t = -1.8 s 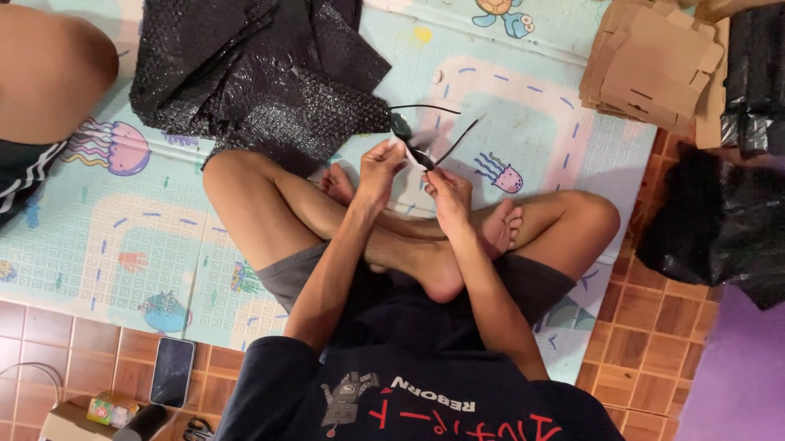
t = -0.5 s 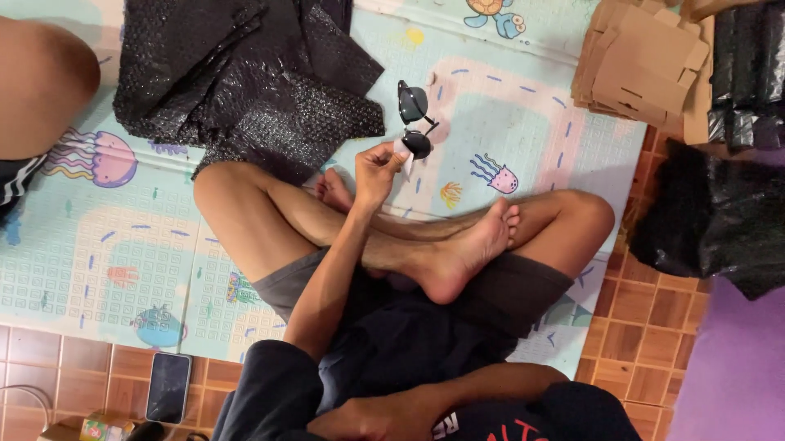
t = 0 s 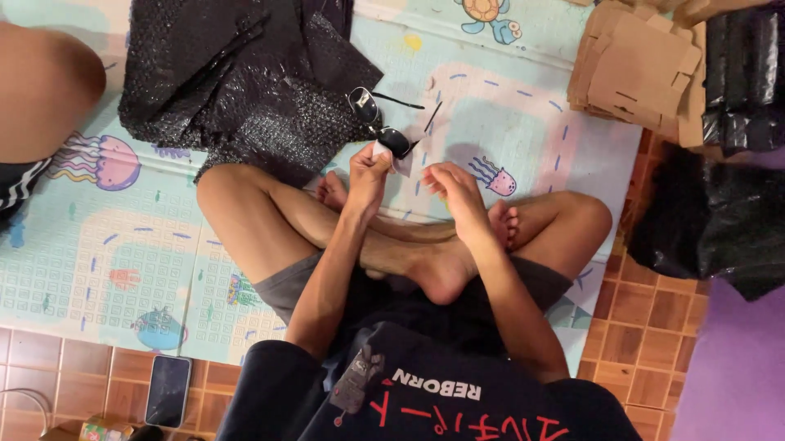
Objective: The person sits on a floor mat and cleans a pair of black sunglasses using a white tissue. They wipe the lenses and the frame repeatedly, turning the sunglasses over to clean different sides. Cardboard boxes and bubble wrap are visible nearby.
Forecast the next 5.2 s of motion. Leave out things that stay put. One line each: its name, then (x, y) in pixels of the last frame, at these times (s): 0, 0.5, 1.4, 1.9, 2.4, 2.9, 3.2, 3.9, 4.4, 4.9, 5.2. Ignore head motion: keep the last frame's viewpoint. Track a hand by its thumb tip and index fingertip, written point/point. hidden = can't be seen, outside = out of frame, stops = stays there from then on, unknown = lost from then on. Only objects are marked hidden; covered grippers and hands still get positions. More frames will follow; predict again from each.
black sunglasses: (379, 125) (410, 136) (408, 145) (405, 155) (415, 145) (438, 143) (435, 140) (381, 123) (404, 130) (423, 134) (431, 141)
white tissue: (383, 152) (406, 162) (397, 152) (380, 144) (405, 155) (423, 164) (418, 160) (393, 148) (395, 140) (414, 164) (411, 162)
left hand: (392, 152)/(393, 148) (414, 164)/(410, 154) (403, 148)/(402, 145) (381, 137)/(383, 134) (413, 146)/(410, 140) (431, 168)/(429, 158) (418, 164)/(418, 158) (405, 150)/(397, 149) (400, 145)/(402, 160) (404, 145)/(411, 160) (402, 146)/(414, 149)
right hand: (433, 168)/(424, 173) (426, 166)/(416, 173) (419, 167)/(413, 176) (420, 169)/(421, 173) (416, 163)/(419, 169) (427, 166)/(431, 171) (424, 167)/(421, 168) (441, 164)/(439, 156) (444, 161)/(442, 157) (456, 143)/(452, 121) (478, 131)/(457, 122)

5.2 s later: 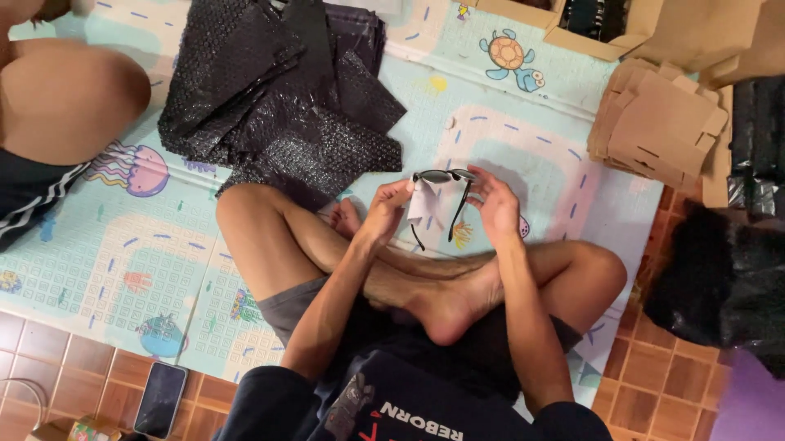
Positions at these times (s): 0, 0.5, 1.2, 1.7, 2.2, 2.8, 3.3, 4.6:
black sunglasses: (444, 181) (425, 177) (421, 184) (423, 175) (492, 135) (462, 162) (451, 171) (447, 169)
white tissue: (422, 200) (404, 177) (410, 182) (437, 200) (385, 158) (446, 181) (441, 188) (433, 195)
left hand: (415, 184)/(427, 188) (395, 170)/(401, 167) (405, 171)/(412, 176) (435, 196)/(434, 199) (382, 165)/(388, 171) (444, 201)/(451, 184) (440, 199)/(433, 196) (433, 195)/(437, 194)
right hand: (492, 176)/(473, 164) (461, 183)/(452, 185) (447, 198)/(442, 202) (446, 194)/(442, 189) (490, 176)/(495, 168) (453, 188)/(452, 194) (454, 194)/(452, 192) (443, 198)/(448, 199)

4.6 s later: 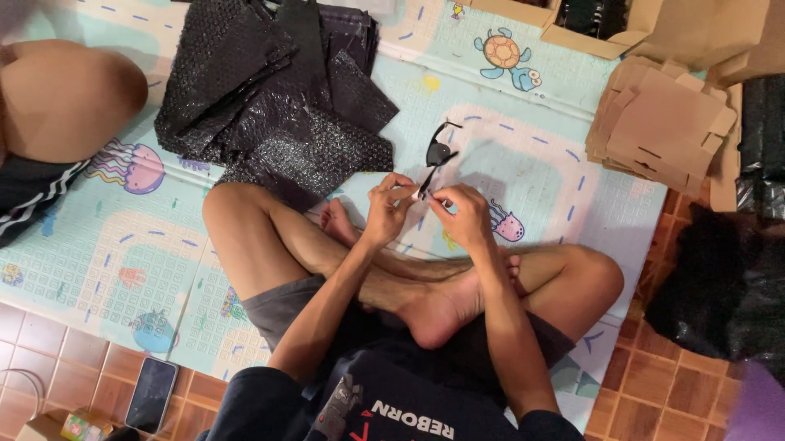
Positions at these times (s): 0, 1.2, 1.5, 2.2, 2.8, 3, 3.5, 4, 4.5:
black sunglasses: (433, 168) (432, 175) (431, 175) (430, 169) (456, 180) (457, 182) (445, 188) (434, 200) (425, 199)
white tissue: (418, 195) (449, 224) (488, 161) (464, 170) (482, 180) (467, 179) (462, 181) (451, 185) (477, 172)
left hand: (419, 195)/(423, 194) (408, 197)/(409, 184) (418, 214)/(427, 197) (428, 198)/(431, 194) (431, 211)/(440, 215) (432, 212)/(439, 217) (429, 198)/(428, 184) (428, 208)/(424, 178) (419, 201)/(407, 159)
right hand: (428, 198)/(433, 198) (452, 214)/(462, 218) (481, 174)/(492, 162) (477, 173)/(474, 169) (482, 174)/(486, 173) (472, 173)/(478, 173) (459, 178)/(463, 176) (446, 186)/(445, 178) (508, 161)/(492, 154)

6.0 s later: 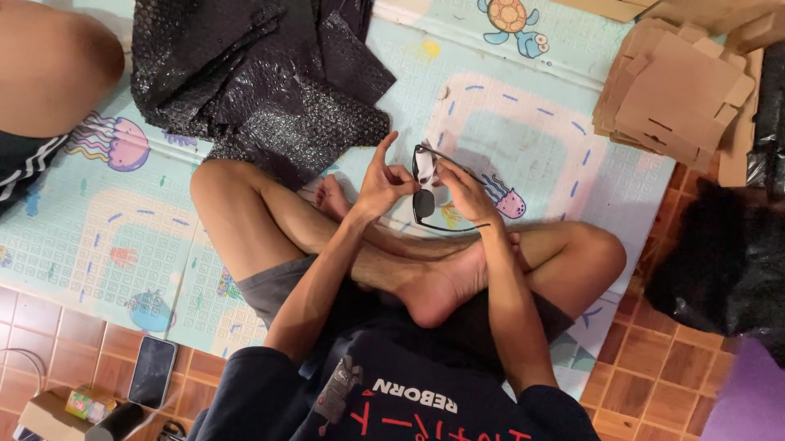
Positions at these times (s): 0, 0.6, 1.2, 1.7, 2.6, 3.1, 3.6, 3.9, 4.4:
white tissue: (426, 165) (483, 141) (460, 153) (426, 156) (424, 160) (425, 168) (446, 132) (428, 164) (438, 175)
left hand: (420, 189)/(396, 134) (415, 178)/(398, 126) (410, 178)/(403, 134) (412, 186)/(412, 142) (411, 189)/(412, 144) (416, 191)/(417, 148) (411, 184)/(409, 141) (414, 189)/(415, 145) (419, 200)/(430, 154)
right hand: (435, 169)/(425, 167) (479, 144)/(473, 147) (467, 152)/(460, 160) (427, 171)/(411, 159) (432, 170)/(415, 167) (438, 173)/(432, 178) (450, 156)/(442, 130) (436, 167)/(432, 153) (429, 177)/(437, 171)

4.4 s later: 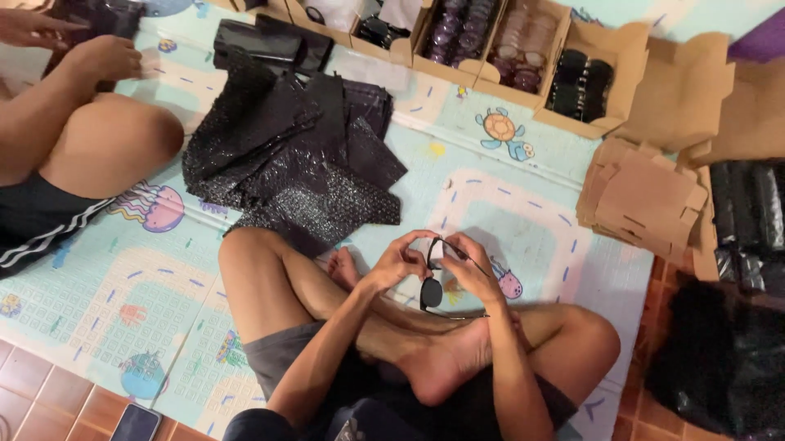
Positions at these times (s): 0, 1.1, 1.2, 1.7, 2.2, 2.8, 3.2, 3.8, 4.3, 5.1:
black sunglasses: (433, 273) (432, 284) (432, 283) (429, 288) (428, 279) (430, 278) (427, 266) (419, 253) (420, 254) (425, 267)
white tissue: (443, 254) (446, 259) (447, 258) (444, 265) (441, 260) (440, 255) (437, 259) (448, 259) (470, 242) (432, 245)
left hand: (425, 275)/(436, 236) (424, 283)/(438, 250) (421, 280)/(440, 250) (419, 284)/(439, 255) (422, 279)/(434, 242) (423, 278)/(433, 240) (417, 265)/(420, 231) (408, 256)/(408, 223) (407, 255)/(407, 224) (414, 264)/(420, 233)
right hand: (435, 255)/(442, 251) (441, 256)/(449, 258) (439, 256)/(448, 261) (433, 259)/(440, 261) (420, 266)/(435, 267) (425, 259)/(438, 258) (447, 244)/(430, 237) (444, 249)/(448, 237) (445, 244)/(456, 243) (435, 251)/(420, 249)

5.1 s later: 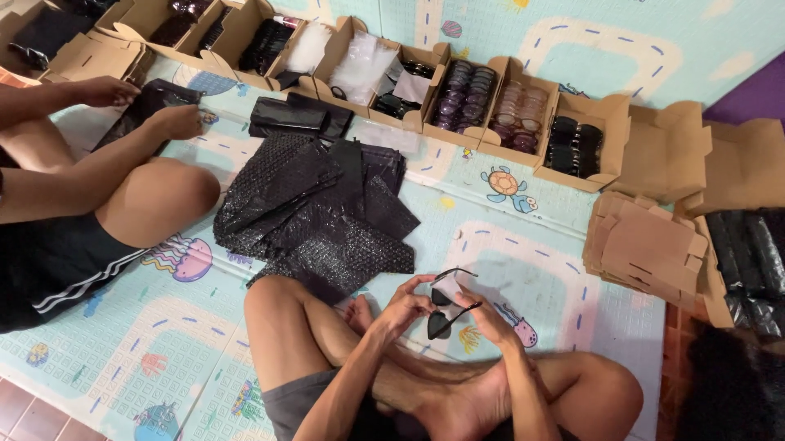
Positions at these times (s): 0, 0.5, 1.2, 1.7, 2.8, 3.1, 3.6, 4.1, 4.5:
white tissue: (449, 288) (445, 292) (449, 293) (474, 268) (446, 290) (450, 291) (449, 288) (445, 290) (442, 288)
right hand: (452, 293)/(437, 292) (446, 294)/(436, 295) (454, 289)/(445, 291) (480, 278)/(475, 264) (442, 292)/(438, 291) (447, 287)/(446, 291) (454, 289)/(448, 297) (451, 296)/(447, 296) (448, 302)/(440, 304)

